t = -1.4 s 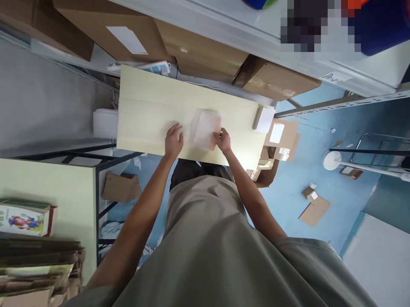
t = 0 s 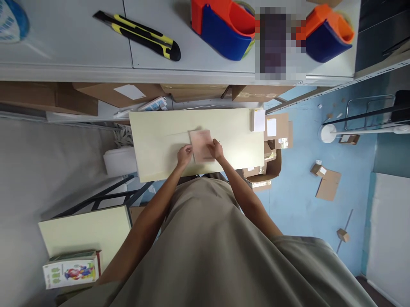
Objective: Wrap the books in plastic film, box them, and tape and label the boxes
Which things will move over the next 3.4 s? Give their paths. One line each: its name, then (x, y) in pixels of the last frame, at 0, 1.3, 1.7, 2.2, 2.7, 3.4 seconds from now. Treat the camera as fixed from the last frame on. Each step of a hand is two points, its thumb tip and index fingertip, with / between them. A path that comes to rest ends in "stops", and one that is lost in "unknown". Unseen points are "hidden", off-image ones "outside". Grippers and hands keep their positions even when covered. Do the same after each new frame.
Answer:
pale pink book: (202, 146) (211, 145) stops
yellow and black utility knife: (141, 36) (134, 30) (183, 105) (215, 145) (201, 138) (206, 161)
left hand: (193, 151)/(193, 148) (192, 121)/(195, 121) (199, 145)/(199, 144) (200, 152)/(201, 145) (189, 145)/(197, 135) (197, 153)/(197, 137)
right hand: (209, 146)/(212, 146) (136, 31)/(136, 25) (194, 117)/(191, 99) (216, 151)/(216, 142) (202, 142)/(202, 134) (209, 167)/(206, 158)

